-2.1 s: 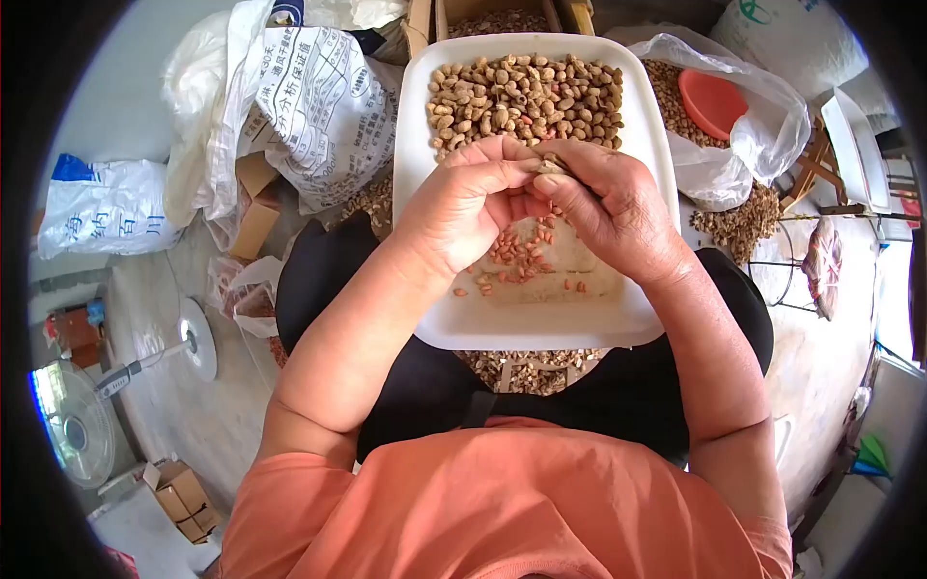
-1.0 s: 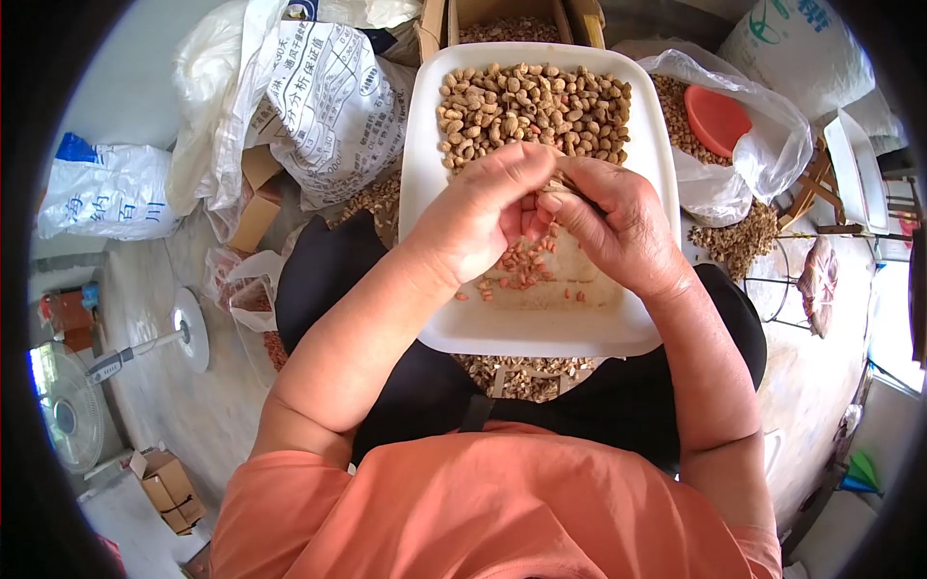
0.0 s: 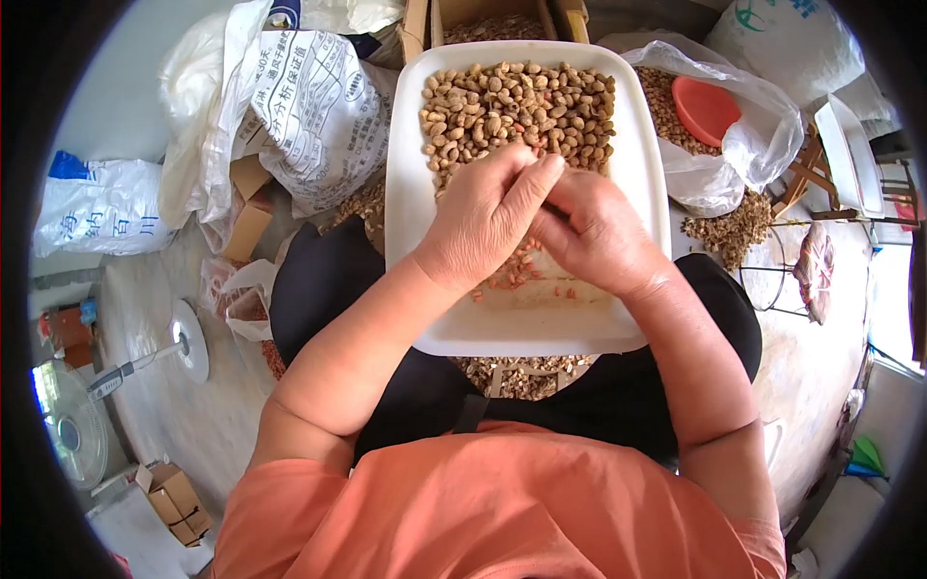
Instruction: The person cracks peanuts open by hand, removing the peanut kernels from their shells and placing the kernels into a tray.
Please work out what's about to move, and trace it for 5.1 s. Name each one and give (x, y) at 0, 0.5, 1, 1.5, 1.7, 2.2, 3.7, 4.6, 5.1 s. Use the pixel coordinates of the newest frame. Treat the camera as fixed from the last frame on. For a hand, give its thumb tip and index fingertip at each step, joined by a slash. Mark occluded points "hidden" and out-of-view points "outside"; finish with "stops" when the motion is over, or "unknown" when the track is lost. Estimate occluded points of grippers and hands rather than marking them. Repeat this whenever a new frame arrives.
wooden peanut cracker tongs: (556, 213) (554, 200) (553, 187) (555, 190) (556, 192) (559, 195) (588, 264) hidden hidden
left hand: (553, 166)/(535, 188) (532, 147)/(523, 183) (516, 165)/(528, 147) (539, 198)/(529, 182) (517, 201)/(508, 187) (506, 170)/(528, 180) (483, 394)/(481, 387) (503, 221)/(495, 207) (519, 222)/(504, 215)
right hand: (524, 216)/(524, 200) (522, 212)/(526, 204) (522, 204)/(517, 153) (523, 206)/(518, 190) (517, 211)/(513, 204) (532, 210)/(523, 173) (553, 290)/(542, 278) (571, 160)/(564, 163) (531, 186)/(535, 142)

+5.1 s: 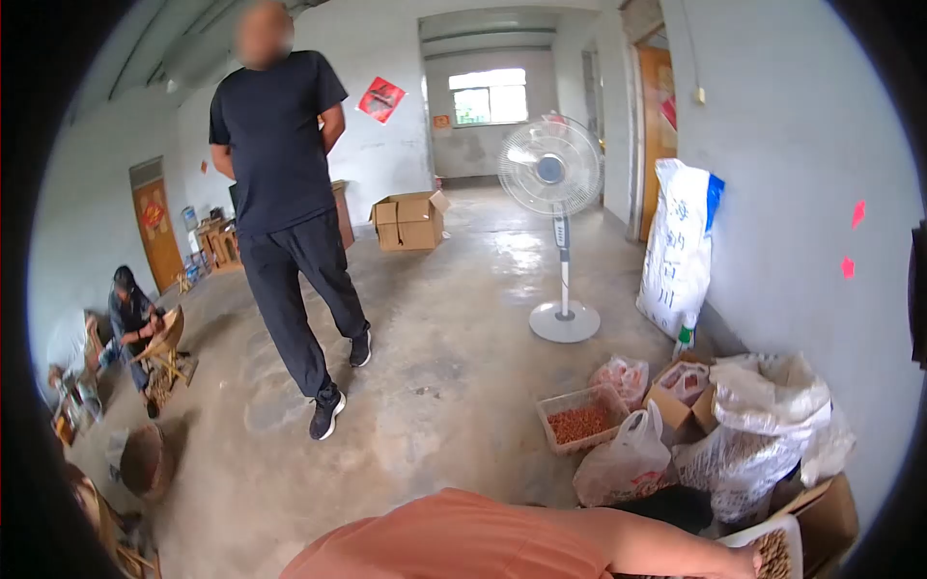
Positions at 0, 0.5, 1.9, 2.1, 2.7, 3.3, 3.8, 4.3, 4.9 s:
left hand: outside (773, 578)/outside (778, 577)/(776, 578) (777, 575)/(775, 576) (777, 575)/(774, 577) (778, 573)/(781, 576) (777, 576)/(782, 572) (775, 575)/(777, 575) outside

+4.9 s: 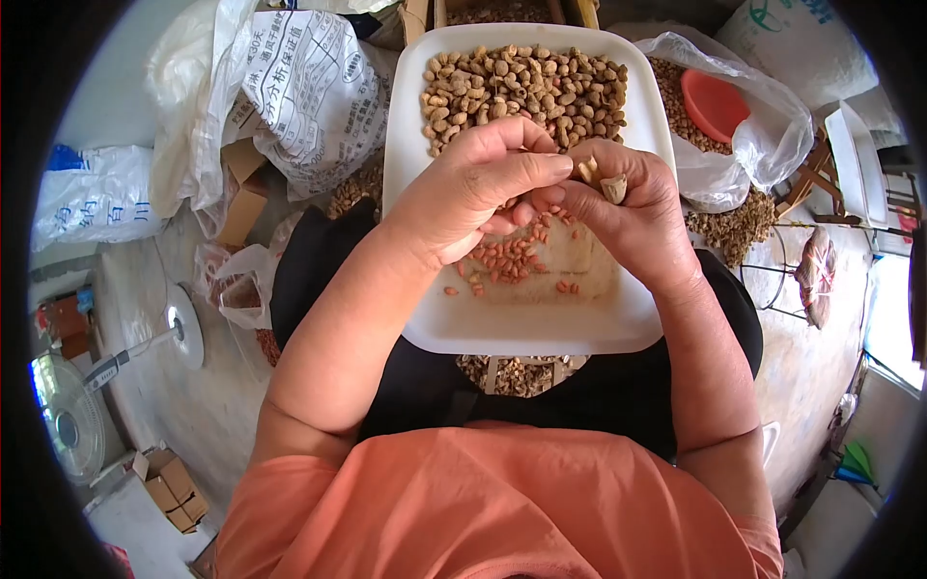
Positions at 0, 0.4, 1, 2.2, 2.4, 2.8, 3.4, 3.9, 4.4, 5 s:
wooden peanut cracker tongs: (605, 182) (621, 182) (629, 188) (586, 199) (623, 179) (622, 173) (587, 166) (590, 180) (591, 171) (614, 188)
peanut in shell: (566, 172) (560, 178) (575, 193) hidden hidden hidden hidden hidden hidden hidden
peanut in shell: hidden hidden hidden hidden (548, 158) (556, 163) (558, 165) (568, 167) (564, 153) (568, 168)
left hand: (562, 158)/(556, 163) (553, 163)/(549, 165) (553, 178)/(551, 178) (524, 117)/(560, 166) (534, 144)/(555, 163) (534, 160)/(559, 157) (530, 150)/(535, 139) (544, 161)/(543, 161) (543, 152)/(546, 151) (553, 159)/(545, 158)
right hand: (552, 192)/(554, 181) (570, 177)/(565, 182) (599, 177)/(574, 171) (539, 205)/(533, 193) (573, 161)/(561, 164) (566, 167)/(550, 147) (570, 185)/(560, 137) (563, 189)/(556, 137) (558, 183)/(553, 143) (557, 189)/(563, 179)

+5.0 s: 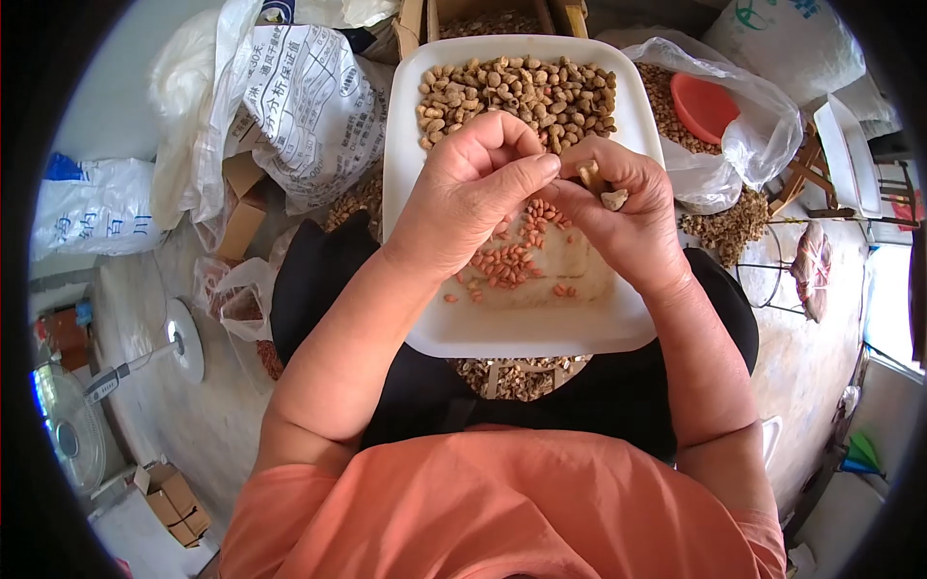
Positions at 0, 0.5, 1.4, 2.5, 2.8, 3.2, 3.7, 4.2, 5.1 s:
wooden peanut cracker tongs: (604, 190) (607, 178) (622, 170) (588, 185) (552, 200) (590, 173) (574, 172) stops
peanut in shell: hidden hidden hidden hidden hidden (536, 167) (523, 145) (539, 155) (556, 166)
left hand: (545, 164)/(537, 164) (531, 167)/(522, 153) (502, 125)/(527, 150) (493, 125)/(547, 173) (496, 128)/(549, 160) (520, 155)/(532, 170) (498, 145)/(515, 131) (518, 157)/(533, 138) (536, 166)/(541, 159)
right hand: (550, 193)/(556, 183) (557, 171)/(546, 152) (567, 181)/(563, 180) (543, 210)/(541, 209) (524, 222)/(520, 198) (539, 180)/(537, 154) (552, 176)/(546, 181) (556, 183)/(546, 138) (556, 181)/(545, 139)

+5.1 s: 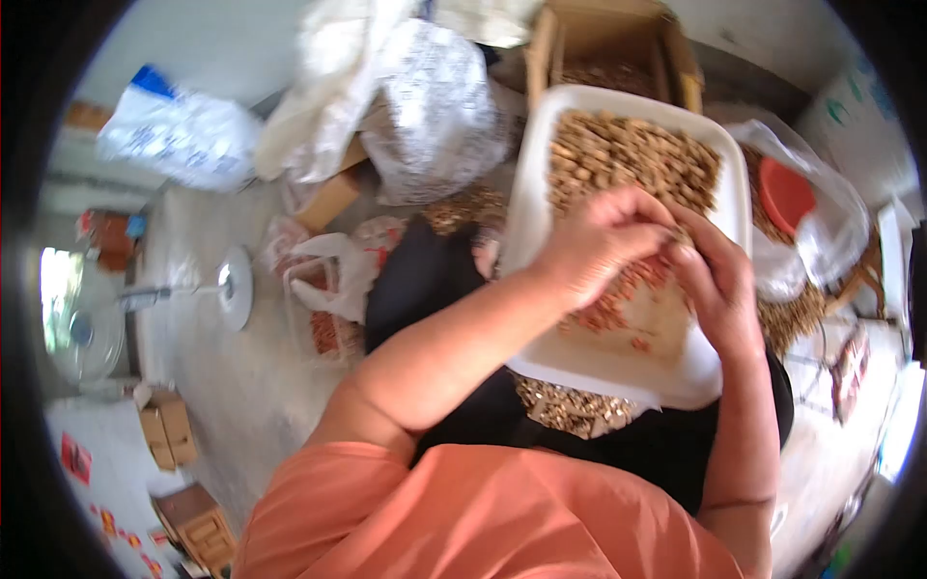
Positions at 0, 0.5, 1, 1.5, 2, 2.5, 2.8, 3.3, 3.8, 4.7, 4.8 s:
wooden peanut cracker tongs: (687, 243) (677, 241) (673, 248) (675, 249) hidden hidden hidden hidden (680, 518) (633, 520) (633, 504)
peanut in shell: (678, 236) (664, 237) (659, 237) (660, 233) hidden hidden hidden hidden hidden hidden hidden
peanut in shell: hidden hidden hidden hidden hidden hidden hidden hidden (677, 515) (628, 513) (629, 497)
left hand: (664, 232)/(667, 227) (659, 242)/(661, 238) (648, 221)/(654, 220) (653, 223)/(653, 213) (686, 262)/(672, 271) (659, 387)/(645, 400) (638, 493)/(640, 477) (649, 503)/(663, 480) (682, 514)/(687, 497) (630, 508)/(638, 489) (629, 490)/(638, 470)
right hand: (676, 249)/(673, 210) (671, 245)/(666, 216) (651, 257)/(656, 214) (659, 259)/(663, 223) (636, 324)/(644, 310) (604, 444)/(612, 424) (616, 513)/(630, 489) (641, 548)/(657, 517) (663, 527)/(681, 503) (614, 529)/(628, 499) (614, 510)/(625, 480)

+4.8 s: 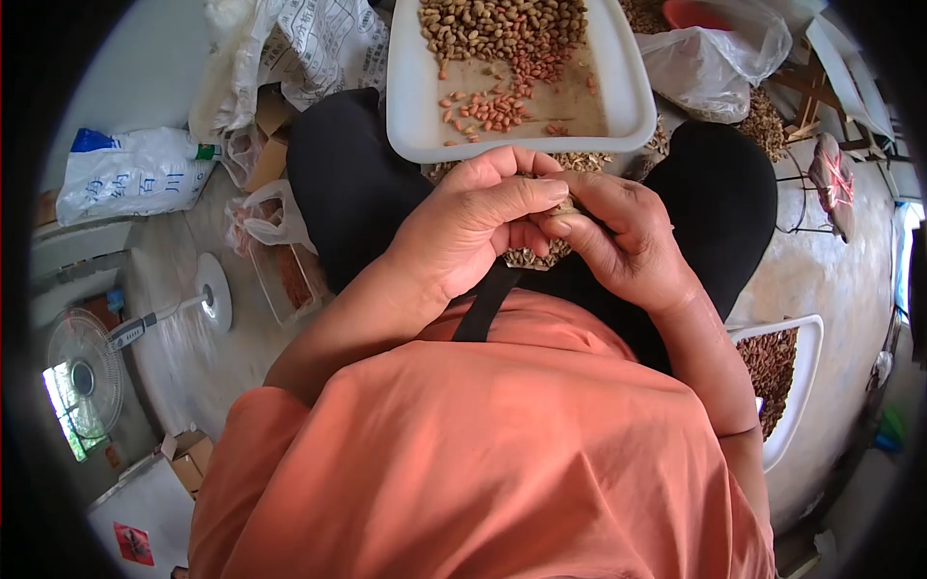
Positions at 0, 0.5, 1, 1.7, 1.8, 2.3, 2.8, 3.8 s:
wooden peanut cracker tongs: (574, 211) (557, 134) (534, 223) (528, 264) (523, 265) (541, 239) (530, 259) (516, 262)
peanut in shell: (563, 204) (545, 125) (521, 213) (513, 257) (509, 259) (484, 223) (492, 239) (498, 256)
left hand: (549, 180)/(561, 173) (531, 104)/(540, 102) (503, 196)/(524, 174) (496, 231)/(513, 257) (495, 235)/(508, 261) (455, 209)/(488, 226) (469, 226)/(477, 232) (481, 238)/(501, 254)
right hand: (552, 225)/(543, 177) (537, 147)/(530, 103) (508, 239)/(498, 185) (503, 283)/(492, 232) (498, 284)/(487, 231) (529, 255)/(525, 207) (518, 281)/(510, 216) (494, 282)/(483, 235)

